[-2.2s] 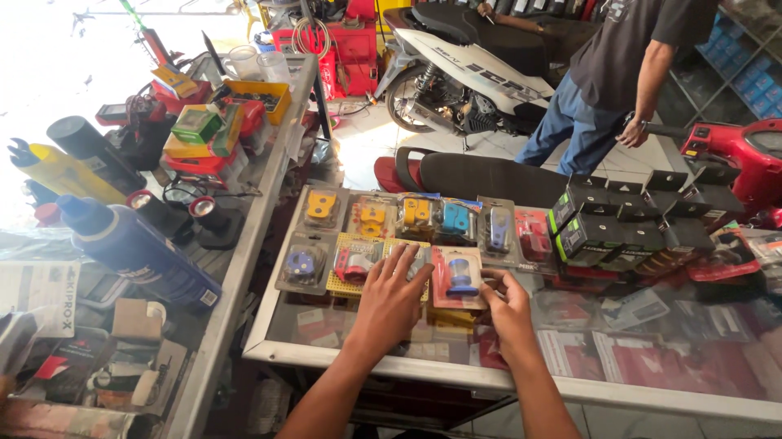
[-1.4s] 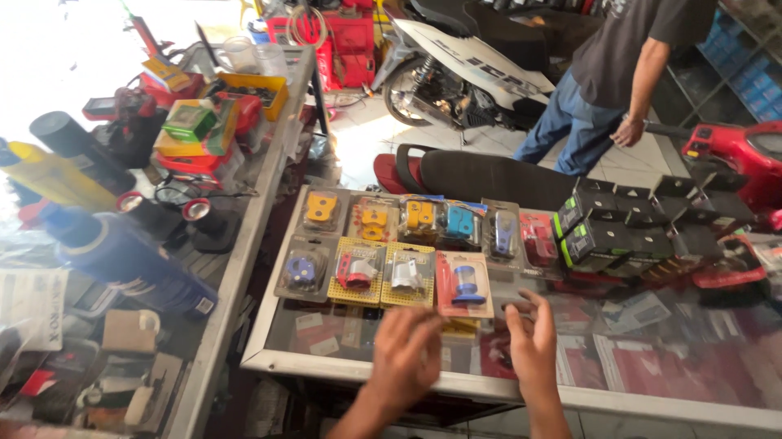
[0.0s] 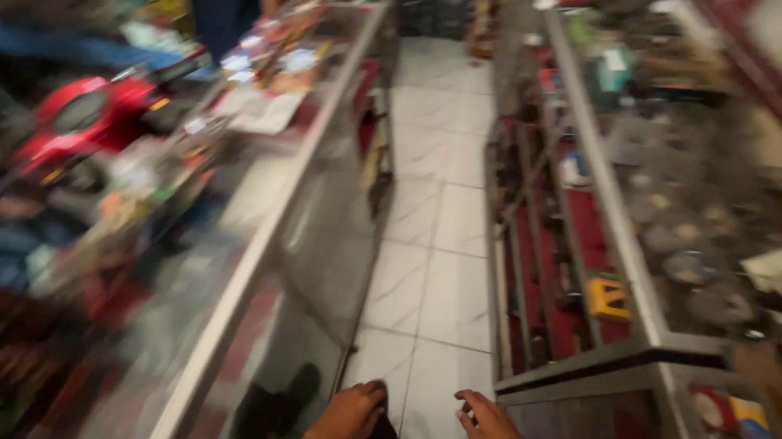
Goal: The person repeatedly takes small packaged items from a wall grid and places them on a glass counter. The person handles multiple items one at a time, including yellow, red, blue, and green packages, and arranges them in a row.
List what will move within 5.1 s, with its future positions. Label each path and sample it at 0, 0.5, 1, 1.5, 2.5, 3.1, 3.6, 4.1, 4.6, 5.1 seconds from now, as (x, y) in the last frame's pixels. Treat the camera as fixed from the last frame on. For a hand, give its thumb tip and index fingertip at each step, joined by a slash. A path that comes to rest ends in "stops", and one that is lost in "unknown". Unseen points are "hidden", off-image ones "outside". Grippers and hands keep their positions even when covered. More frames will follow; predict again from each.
left hand: (381, 409)/(382, 402) (452, 296)/(452, 292) (483, 236)/(482, 235) (525, 143)/(523, 142) outside outside outside outside outside outside
right hand: (458, 411)/(458, 397) (490, 304)/(489, 302) (518, 239)/(517, 240) (573, 128)/(572, 126) outside outside outside outside outside outside

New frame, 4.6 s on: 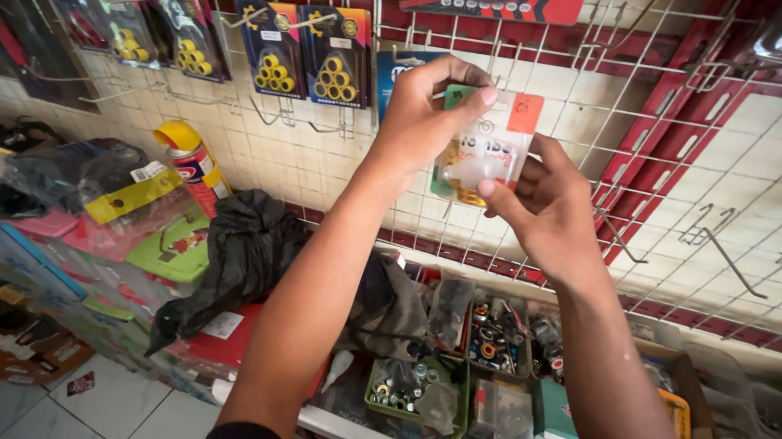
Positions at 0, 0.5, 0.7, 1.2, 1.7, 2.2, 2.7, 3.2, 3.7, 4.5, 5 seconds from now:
green, white and orange blister pack with yellow part: (485, 146) (424, 281) (377, 345) outside outside outside hidden outside hidden hidden hidden
left hand: (494, 97)/(489, 89) (379, 271)/(378, 290) (335, 334)/(345, 354) outside outside outside unknown
right hand: (482, 183)/(501, 134) (461, 306)/(452, 278) (416, 344)/(390, 342) (375, 422)/(358, 424) outside outside outside outside unknown

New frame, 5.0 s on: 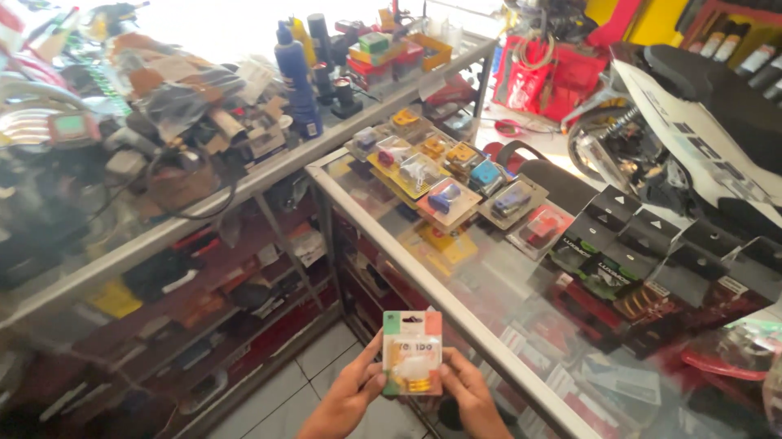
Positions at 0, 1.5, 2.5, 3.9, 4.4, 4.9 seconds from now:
green, white and orange blister pack with yellow part: (412, 352) (476, 261) (482, 252) (496, 266) (496, 266) hidden
left hand: (385, 379)/(384, 332) (418, 260)/(431, 248) (431, 263)/(442, 241) (432, 301)/(435, 296) outside outside
right hand: (442, 368)/(425, 357) (468, 277)/(496, 260) (471, 265)/(499, 234) (488, 323)/(499, 315) outside outside

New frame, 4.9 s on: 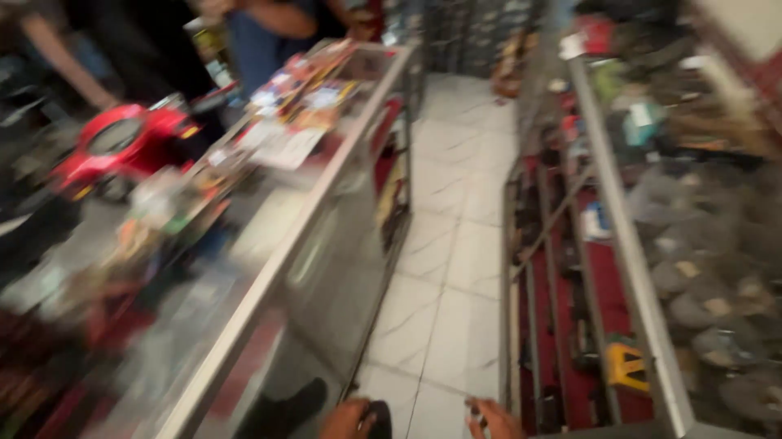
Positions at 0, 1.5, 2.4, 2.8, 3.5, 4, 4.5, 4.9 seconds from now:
left hand: (380, 409)/(376, 400) (488, 189)/(488, 189) (629, 5)/outside outside outside outside outside outside
right hand: (467, 409)/(467, 399) (531, 201)/(528, 201) (663, 150)/(678, 140) outside outside outside outside outside

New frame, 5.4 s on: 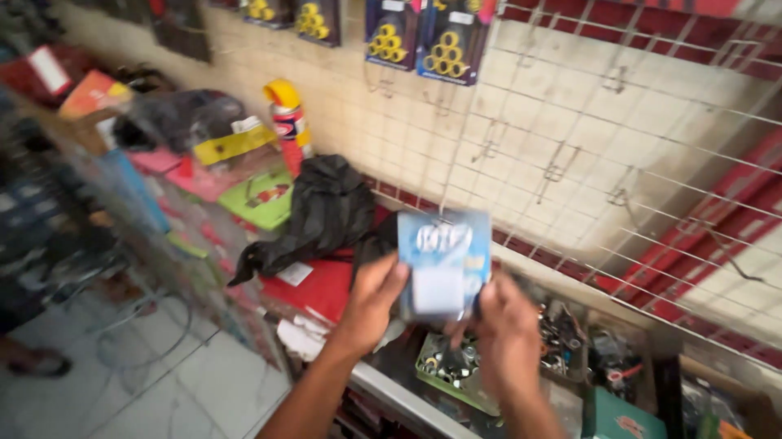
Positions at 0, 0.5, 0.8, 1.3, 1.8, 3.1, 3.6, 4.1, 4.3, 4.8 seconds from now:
blue KNZ blister pack: (442, 265) (423, 393) outside outside outside hidden hidden hidden hidden hidden
left hand: (404, 264)/(427, 261) (395, 404)/(414, 400) outside outside outside unknown
right hand: (490, 283)/(466, 281) (467, 389)/(442, 381) outside outside outside unknown

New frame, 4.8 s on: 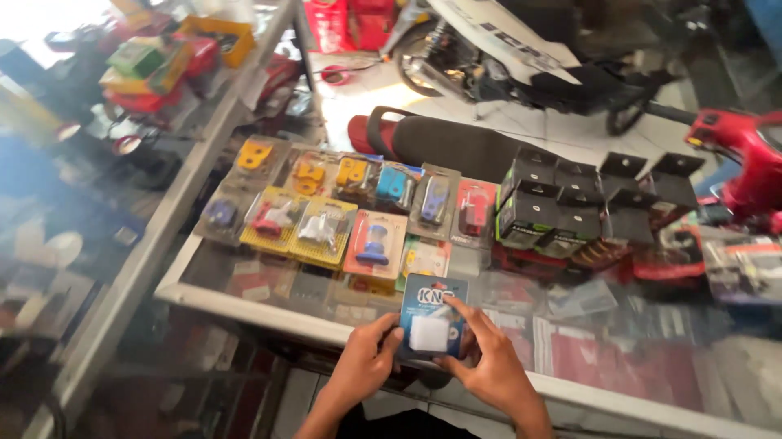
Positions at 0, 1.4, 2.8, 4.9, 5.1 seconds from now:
blue KNZ blister pack: (434, 318) (475, 285) (489, 286) hidden hidden
left hand: (402, 332)/(408, 327) (430, 320)/(444, 292) (471, 385)/(484, 383) unknown
right hand: (438, 364)/(446, 294) (479, 322)/(489, 270) outside outside outside

